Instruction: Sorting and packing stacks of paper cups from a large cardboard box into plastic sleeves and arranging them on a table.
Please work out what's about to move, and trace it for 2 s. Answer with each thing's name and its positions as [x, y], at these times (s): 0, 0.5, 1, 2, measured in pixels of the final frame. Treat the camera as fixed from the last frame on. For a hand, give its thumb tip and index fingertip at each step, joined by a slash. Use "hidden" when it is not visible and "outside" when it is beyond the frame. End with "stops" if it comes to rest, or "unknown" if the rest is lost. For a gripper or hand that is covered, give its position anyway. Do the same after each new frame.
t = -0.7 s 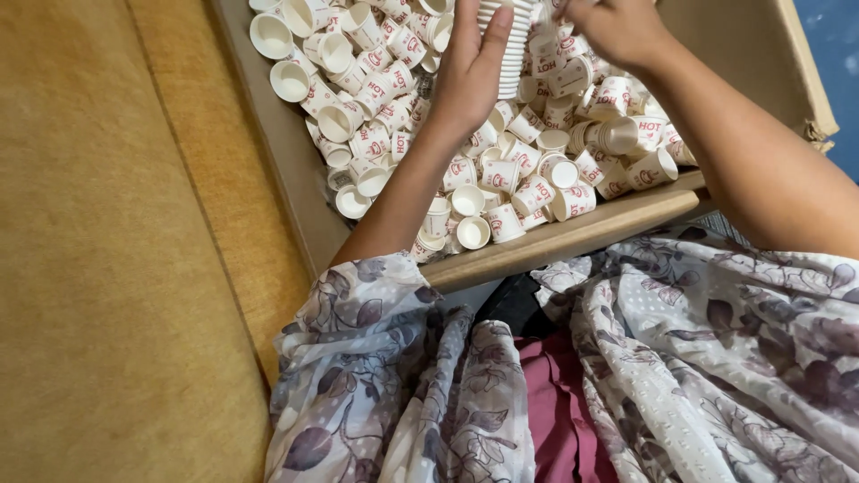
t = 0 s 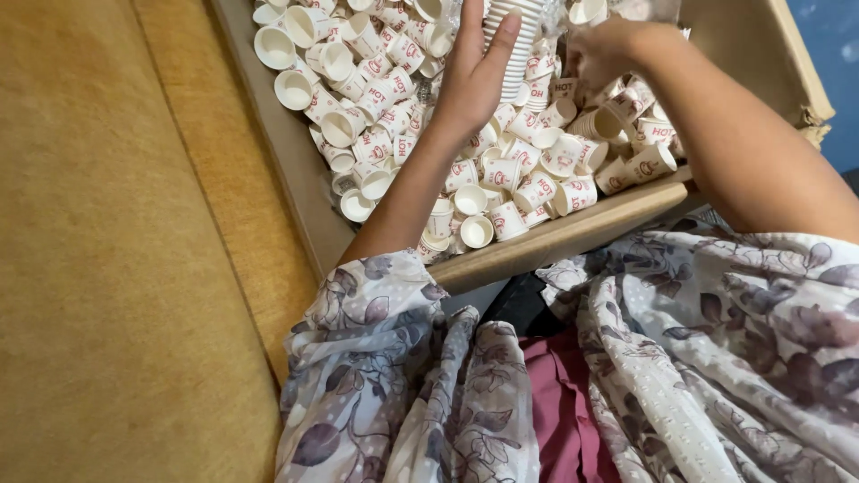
left hand: [513, 18]/outside [526, 48]/[513, 1] [519, 37]/outside [525, 49]/outside

